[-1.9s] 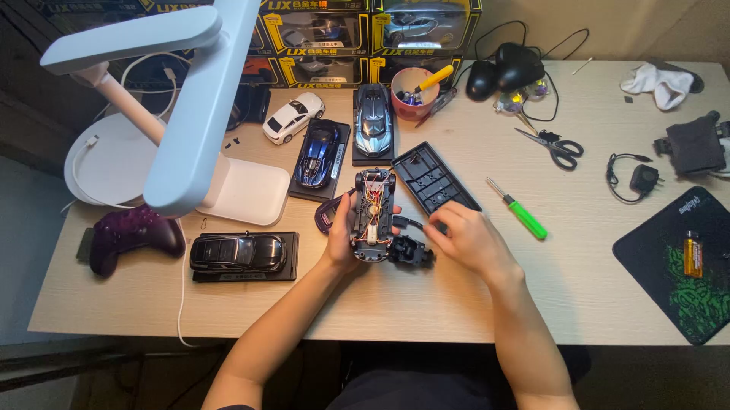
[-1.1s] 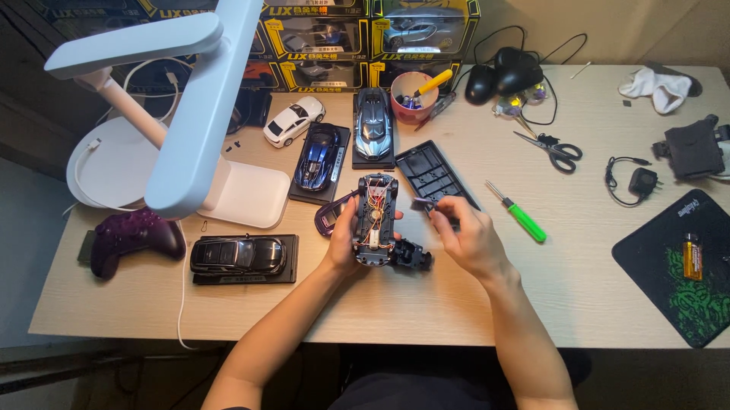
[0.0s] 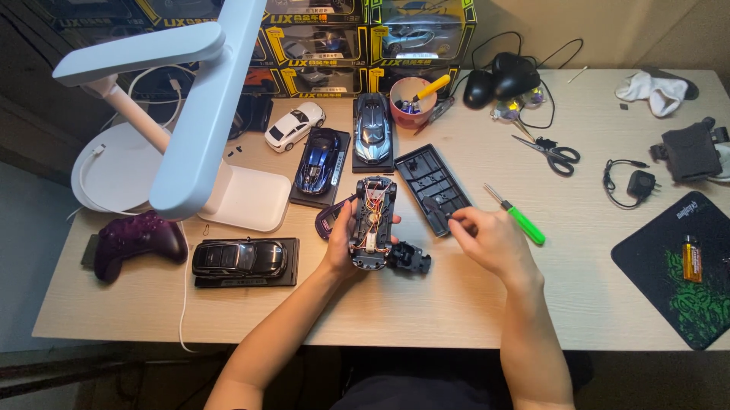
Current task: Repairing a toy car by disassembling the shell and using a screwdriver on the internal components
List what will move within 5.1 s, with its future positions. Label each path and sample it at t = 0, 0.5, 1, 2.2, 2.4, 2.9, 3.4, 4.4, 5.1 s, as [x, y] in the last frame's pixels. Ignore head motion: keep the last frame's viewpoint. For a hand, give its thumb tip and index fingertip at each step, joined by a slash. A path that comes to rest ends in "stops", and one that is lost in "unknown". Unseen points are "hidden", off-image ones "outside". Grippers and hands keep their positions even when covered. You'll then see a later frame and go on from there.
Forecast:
toy car chassis with wires: [373, 223] [370, 220] [371, 221] [379, 261] [381, 258] [391, 227] [390, 215] [394, 218] [404, 223]
black toy car interior with seats: [408, 259] [408, 259] [400, 257] [396, 242] [398, 240] [405, 203] [391, 213] [396, 216] [405, 224]
black and purple toothbrush: [454, 221] [428, 235] [448, 262] stops
left hand: [348, 201]/[379, 195] [344, 200]/[377, 193] [346, 200]/[379, 195] [364, 211]/[409, 224] [367, 212]/[406, 219] [356, 206]/[391, 196] [358, 211]/[387, 192] [365, 214]/[392, 195] [394, 209]/[398, 192]
right hand: [455, 222]/[455, 219] [423, 244]/[434, 239] [390, 274]/[402, 245] [412, 251]/[388, 237] [414, 249]/[389, 234] [404, 223]/[416, 195] [382, 221]/[408, 211] [387, 227]/[412, 217] [402, 216]/[421, 219]

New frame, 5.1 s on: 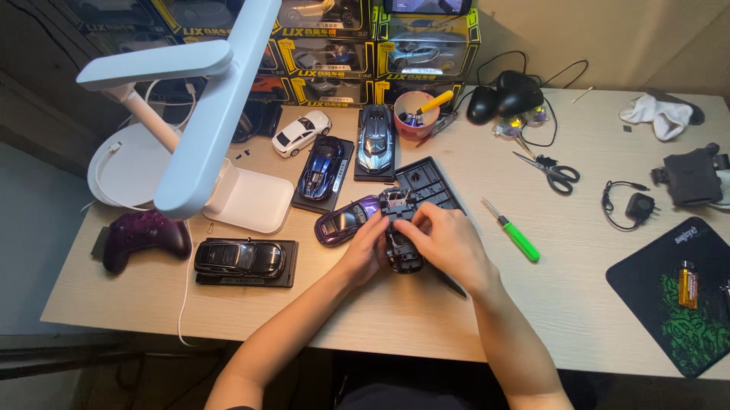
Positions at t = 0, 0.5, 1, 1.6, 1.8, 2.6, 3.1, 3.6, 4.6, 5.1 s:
toy car chassis with wires: [400, 231] [405, 230] [405, 231] [407, 233] [411, 235] [419, 238] [419, 242] [412, 255] [408, 243] [407, 239]
black toy car interior with seats: [400, 232] [405, 233] [405, 235] [407, 236] [411, 239] [419, 242] [418, 245] [411, 258] [408, 247] [407, 242]
left hand: [391, 217]/[397, 200] [407, 212]/[407, 200] [408, 216]/[409, 212] [410, 214]/[406, 222] [410, 217]/[411, 219] [412, 225]/[419, 224] [413, 226]/[422, 224] [412, 243]/[418, 243] [401, 230]/[410, 226] [400, 217]/[404, 232]
right hand: [397, 224]/[416, 228] [428, 209]/[419, 214] [420, 219]/[419, 215] [421, 220]/[422, 219] [422, 220]/[424, 221] [432, 223]/[437, 225] [437, 228]/[441, 227] [443, 237]/[437, 243] [418, 228]/[419, 232] [418, 229]/[420, 232]

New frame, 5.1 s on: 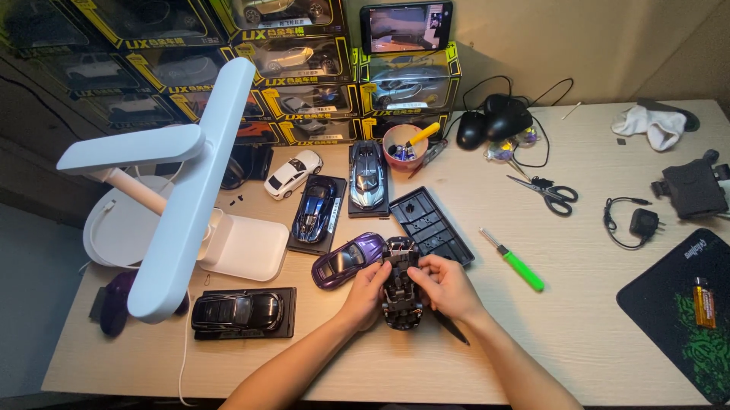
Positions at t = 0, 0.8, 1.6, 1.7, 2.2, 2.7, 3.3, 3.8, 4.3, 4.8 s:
toy car chassis with wires: [401, 282] [399, 260] [402, 257] [401, 257] [400, 255] [399, 256] [403, 274] [406, 282] [407, 280] [409, 289]
black toy car interior with seats: [401, 286] [402, 265] [407, 262] [406, 263] [404, 261] [403, 260] [404, 279] [406, 288] [409, 285] [410, 296]
left hand: [392, 261]/[397, 277] [381, 259]/[391, 248] [395, 269]/[392, 241] [395, 268]/[391, 239] [394, 267]/[390, 238] [394, 266]/[389, 238] [396, 265]/[399, 252] [400, 273]/[402, 265] [405, 274]/[402, 283] [407, 284]/[403, 291]
right hand: [412, 271]/[414, 273] [393, 297]/[399, 259] [412, 275]/[416, 257] [418, 269]/[422, 253] [413, 270]/[418, 257] [411, 273]/[416, 260] [422, 268]/[419, 259] [405, 271]/[402, 269] [410, 271]/[408, 264] [411, 279]/[413, 285]

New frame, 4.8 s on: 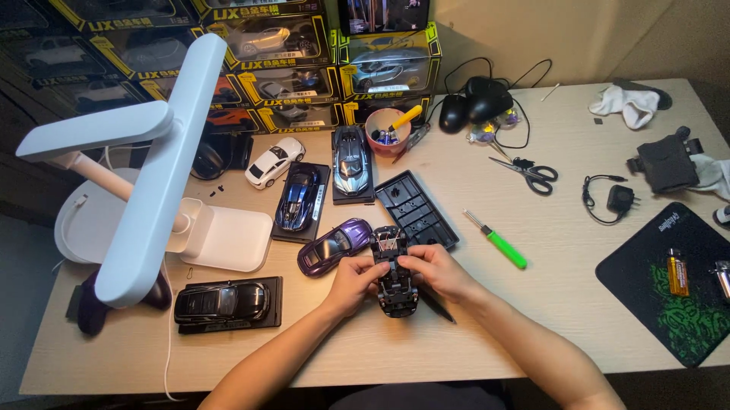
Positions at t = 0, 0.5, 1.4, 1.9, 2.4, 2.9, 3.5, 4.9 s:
toy car chassis with wires: [395, 271] [394, 272] [393, 272] [393, 274] [392, 272] [393, 271] [391, 270] [369, 252]
black toy car interior with seats: [396, 278] [395, 279] [394, 278] [394, 280] [393, 278] [393, 277] [391, 275] [370, 259]
left hand: [392, 266]/[389, 273] [388, 267]/[390, 269] [383, 263]/[388, 269] [387, 260]/[386, 274] [387, 262]/[382, 274] [388, 262]/[389, 270] [400, 280]/[390, 272] [364, 247]/[373, 247]
right hand: [396, 261]/[398, 267] [395, 267]/[393, 268] [398, 261]/[402, 271] [394, 260]/[393, 267] [395, 267]/[389, 260] [395, 265]/[389, 259] [388, 273]/[386, 260] [408, 256]/[405, 239]

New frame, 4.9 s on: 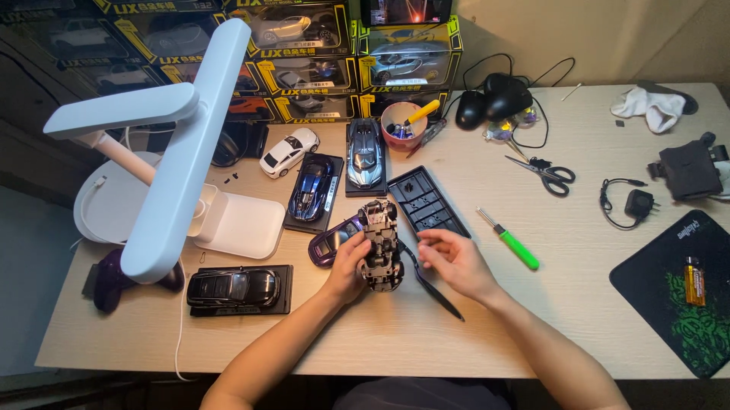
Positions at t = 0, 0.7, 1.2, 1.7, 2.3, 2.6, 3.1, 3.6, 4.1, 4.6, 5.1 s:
small black plastic fastener: hidden hidden [416, 187] [414, 184] [457, 164] [470, 194] stops
small black plastic fastener: hidden hidden hidden hidden [450, 237] [450, 237] [446, 234] [459, 213] [496, 204] stops
right hand: [421, 250]/[418, 234] [417, 188]/[415, 173] [420, 195]/[415, 187] [417, 187]/[414, 176] [458, 165]/[455, 161] [470, 194]/[470, 192] [442, 230]/[448, 231] [457, 210]/[459, 214] [497, 200]/[495, 199] [440, 224]/[446, 226] [433, 231]/[438, 225]

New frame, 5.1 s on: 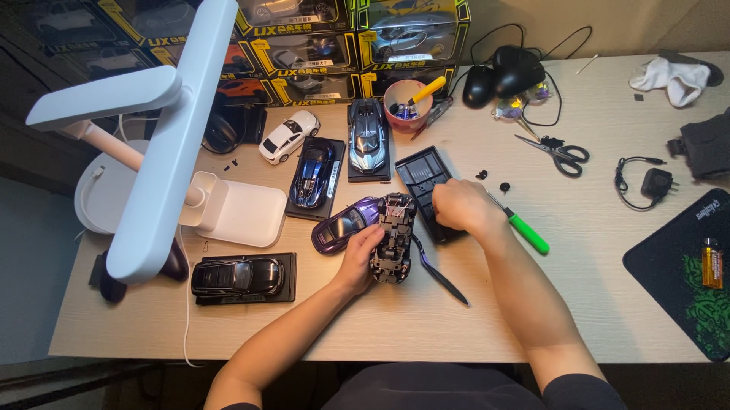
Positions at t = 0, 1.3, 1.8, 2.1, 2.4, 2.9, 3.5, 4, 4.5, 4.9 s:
toy car chassis with wires: [394, 238] [394, 238] [389, 234] [400, 202] [413, 182] [422, 168] [430, 163] [427, 168] [397, 206] [387, 212]
black toy car interior with seats: [392, 244] [392, 244] [388, 239] [399, 206] [411, 186] [421, 173] [429, 167] [426, 176] [399, 215] [389, 219]
purple toy car shell: [347, 224] [347, 224] [347, 224] [347, 224] [347, 224] [363, 223] [363, 225] [361, 232] [367, 220] [367, 220]
black ribbed plastic display base: [435, 195] [462, 208] stops
left hand: [383, 229]/[392, 234] [381, 232]/[388, 238] [371, 228]/[376, 240] [383, 182]/[384, 209] [395, 169]/[388, 206] [362, 257]/[342, 214] [360, 247]/[344, 214] [360, 256]/[341, 224] [367, 210]/[374, 189] [372, 214]/[378, 200]
right hand: [439, 217]/[443, 210] [490, 231]/[489, 221] [474, 182]/[471, 175] [433, 203]/[411, 199] [430, 180]/[419, 180] [445, 171]/[438, 173] [449, 168]/[438, 165] [446, 173]/[435, 167] [412, 209]/[396, 201] [405, 212]/[390, 205]

